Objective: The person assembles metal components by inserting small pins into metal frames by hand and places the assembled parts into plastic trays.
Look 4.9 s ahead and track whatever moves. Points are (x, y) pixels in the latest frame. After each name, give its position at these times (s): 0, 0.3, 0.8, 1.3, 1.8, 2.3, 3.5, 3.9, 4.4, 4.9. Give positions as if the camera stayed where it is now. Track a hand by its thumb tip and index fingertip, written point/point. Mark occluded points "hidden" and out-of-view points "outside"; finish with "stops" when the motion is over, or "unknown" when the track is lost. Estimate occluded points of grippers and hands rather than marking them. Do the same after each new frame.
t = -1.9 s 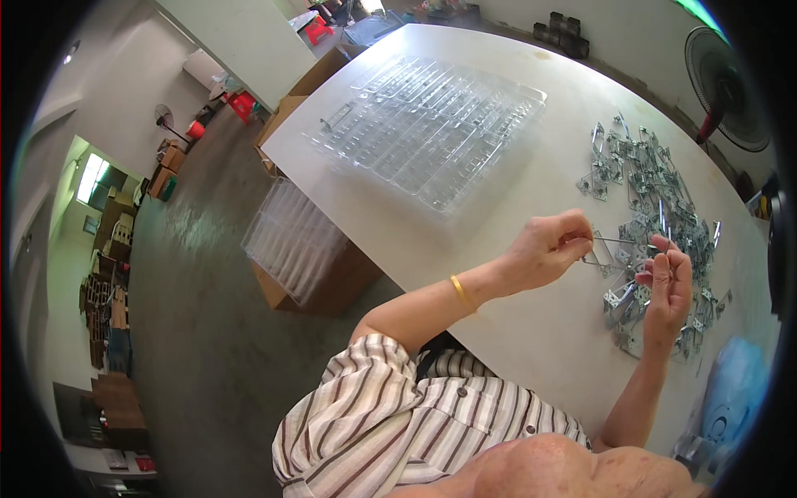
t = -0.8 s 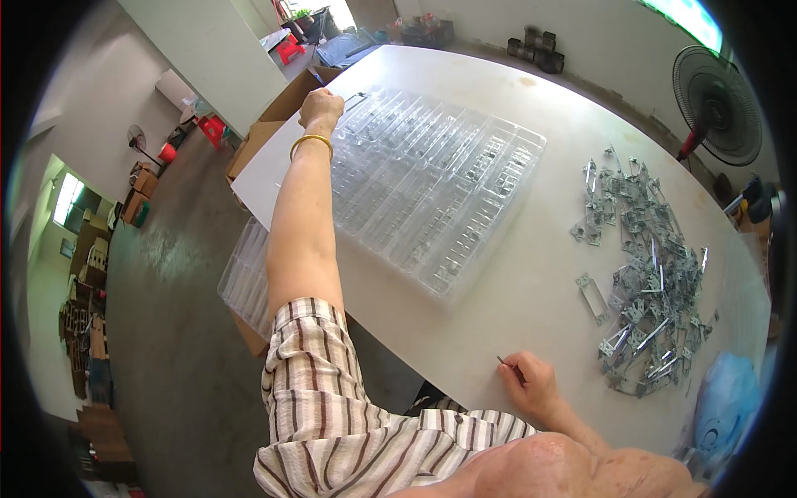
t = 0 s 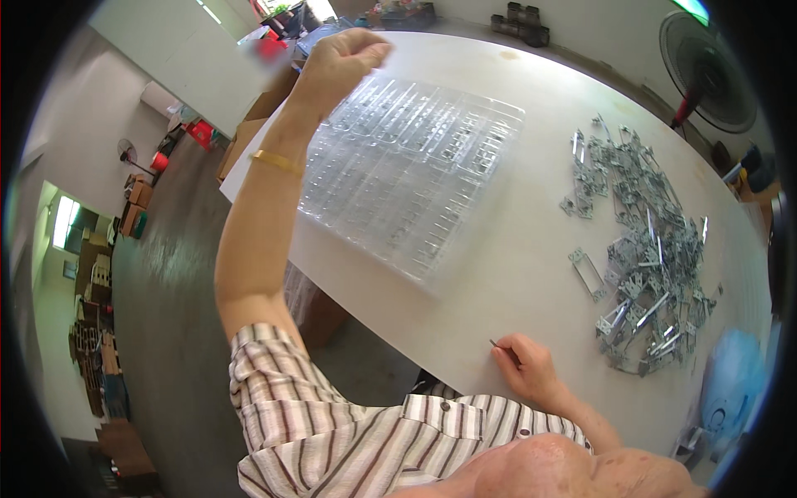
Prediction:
thin metal pin: (496, 345) (492, 338) (491, 339) (491, 339) (504, 323) hidden hidden (493, 350) (494, 350) (505, 347)
left hand: (387, 55)/(389, 53) (476, 492)/(532, 470) outside outside (544, 490)/(535, 476) (594, 311)/(581, 324) (544, 248)/(545, 243) (562, 234)/(563, 223) (563, 275)/(582, 259) (568, 259)/(587, 279)
right hand: (498, 352)/(504, 349) (498, 345)/(504, 343) (494, 349)/(500, 345) (495, 350)/(500, 348) (506, 338)/(505, 341) (543, 309)/(531, 312) (501, 352)/(495, 351) (500, 364)/(501, 366) (500, 362)/(502, 365) (508, 358)/(506, 360)

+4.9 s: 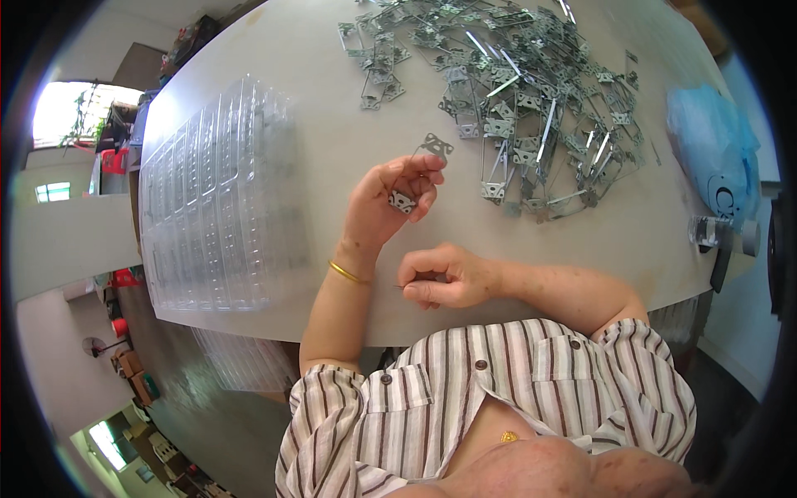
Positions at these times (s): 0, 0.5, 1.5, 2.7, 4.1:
rectangular metal frame: (418, 174) (409, 180) (417, 186) (443, 189) (417, 201)
thin metal pin: (401, 286) (429, 181) (459, 162) (486, 165) (484, 156)
left hand: (397, 161)/(437, 160) (407, 163)/(435, 171) (426, 178)/(443, 160) (456, 199)/(467, 172) (419, 195)/(457, 176)
right hand: (409, 295)/(413, 295) (443, 199)/(440, 194) (472, 176)/(471, 174) (479, 171)/(471, 160) (497, 160)/(498, 149)

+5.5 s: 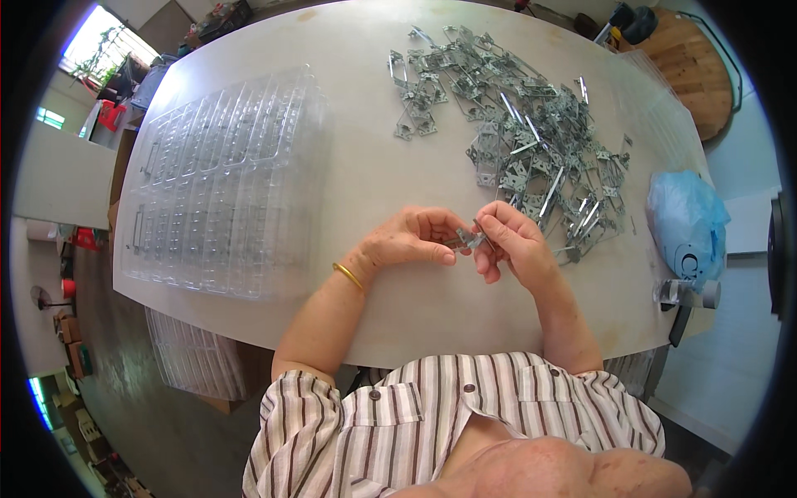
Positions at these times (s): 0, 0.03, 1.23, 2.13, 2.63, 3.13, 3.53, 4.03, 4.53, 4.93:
rectangular metal frame: (458, 240) (459, 242) (454, 233) (447, 200) (447, 213) (455, 229) (451, 222) (450, 221) (456, 222) (460, 237)
thin metal pin: (477, 225) (477, 227) (478, 220) (481, 205) (489, 203) (474, 224) (492, 205) (487, 208) (478, 204) (484, 210)
left hand: (453, 261)/(468, 233) (453, 263)/(469, 236) (452, 245)/(472, 220) (449, 218)/(448, 177) (435, 207)/(460, 196) (436, 205)/(442, 233) (435, 208)/(440, 226) (442, 218)/(445, 230) (450, 231)/(447, 238) (457, 255)/(450, 255)
right hand: (485, 219)/(474, 223) (483, 220)/(473, 225) (482, 230)/(492, 222) (497, 206)/(493, 208) (504, 206)/(502, 205) (488, 227)/(493, 223) (503, 213)/(510, 215) (495, 217)/(503, 218) (491, 214)/(490, 209) (487, 219)/(486, 222)

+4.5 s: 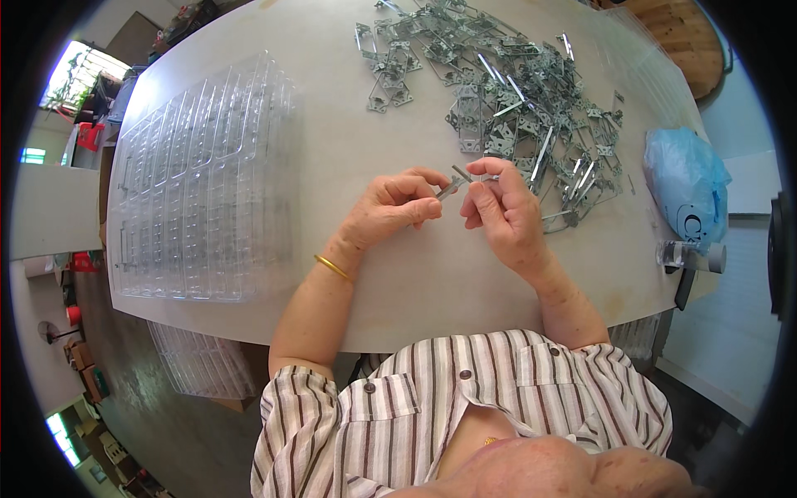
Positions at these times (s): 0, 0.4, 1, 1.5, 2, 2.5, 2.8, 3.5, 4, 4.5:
rectangular metal frame: (442, 194) (448, 210) (436, 194) (442, 193) (446, 202) (449, 227) (436, 196) (442, 197) (428, 180) (449, 196)
thin metal pin: (463, 173) (470, 179) (482, 175) (471, 172) (477, 193) (482, 212) (479, 179) (469, 184) (478, 167) (475, 179)
left hand: (436, 205)/(434, 212) (446, 229)/(439, 229) (421, 187)/(426, 205) (428, 204)/(433, 213) (433, 215)/(432, 222) (444, 238)/(431, 243) (422, 193)/(427, 208) (432, 202)/(436, 211) (424, 190)/(423, 195) (443, 205)/(442, 200)
right hand: (478, 183)/(477, 177) (474, 189)/(473, 192) (484, 181)/(488, 175) (476, 184)/(474, 162) (481, 180)/(457, 179) (478, 188)/(480, 196) (497, 176)/(501, 170) (473, 191)/(487, 190) (486, 181)/(484, 166) (483, 184)/(477, 175)

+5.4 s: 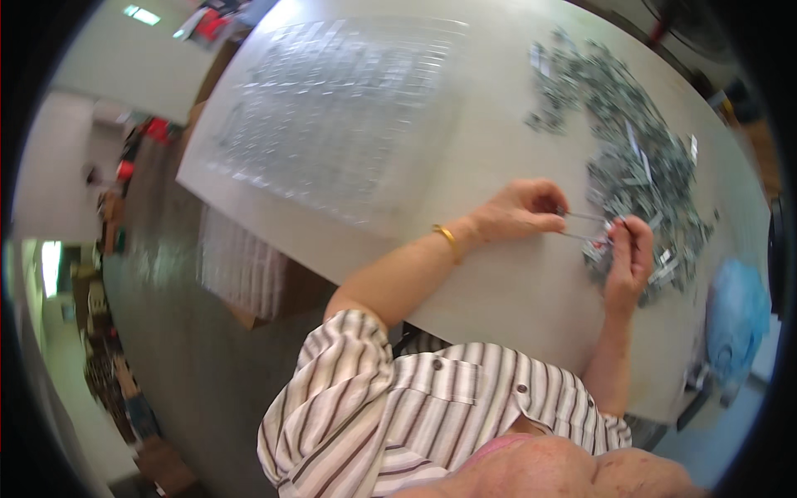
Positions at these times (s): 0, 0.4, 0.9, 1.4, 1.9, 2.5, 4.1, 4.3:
rectangular metal frame: (582, 227) (583, 198) (586, 182) (438, 133) (201, 137) (214, 125) (233, 121) (233, 122)
thin metal pin: (611, 224) (564, 248) (501, 277) (510, 269) (517, 268) (523, 264) hidden hidden
left hand: (558, 227)/(563, 212) (563, 201)/(563, 189) (569, 187)/(565, 177) (402, 161)/(390, 141) (199, 150)/(197, 154) (214, 137)/(209, 141) (241, 128)/(233, 124) (243, 128)/(241, 126)
right hand: (618, 229)/(619, 219) (614, 238)/(612, 230) (516, 279)/(513, 275) (520, 273)/(522, 270) (526, 270)/(526, 268) (534, 268)/(531, 264) unknown

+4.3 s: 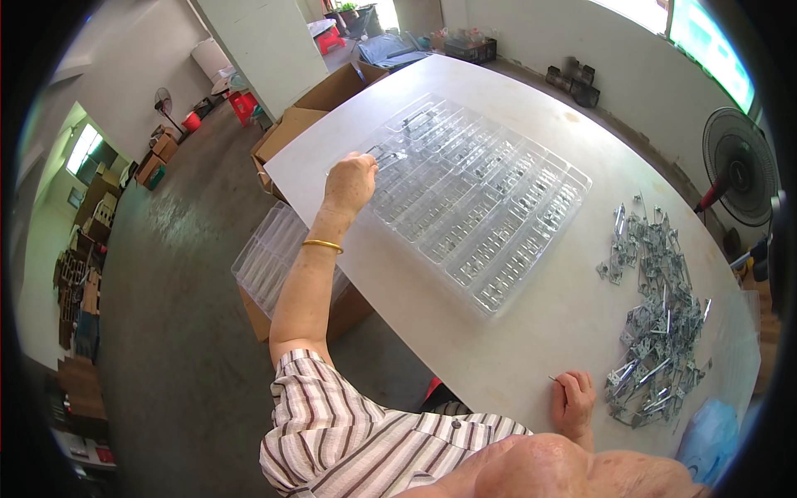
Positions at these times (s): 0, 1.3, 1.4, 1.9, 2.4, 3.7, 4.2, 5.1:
rectangular metal frame: hidden (632, 274) (632, 274) (605, 258) (600, 274) (627, 295) (599, 345) (598, 362)
thin metal pin: hidden (534, 387) (532, 388) (522, 392) (523, 391) (526, 390) (609, 366) (608, 365)
left hand: (374, 167)/(371, 163) (565, 403)/(529, 428) (590, 384)/(579, 397) (599, 267)/(591, 245) (593, 277)/(584, 262) (624, 288)/(623, 297) (597, 322)/(595, 353) (595, 351)/(588, 368)

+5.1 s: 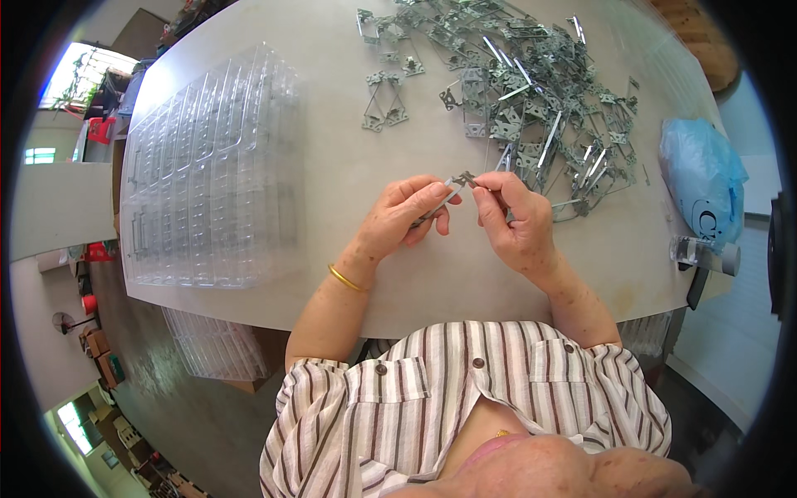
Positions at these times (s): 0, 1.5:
rectangular metal frame: (441, 200) (459, 235)
left hand: (439, 183)/(456, 200) (463, 242)/(460, 232)
right hand: (480, 192)/(481, 186) (486, 202)/(492, 209)

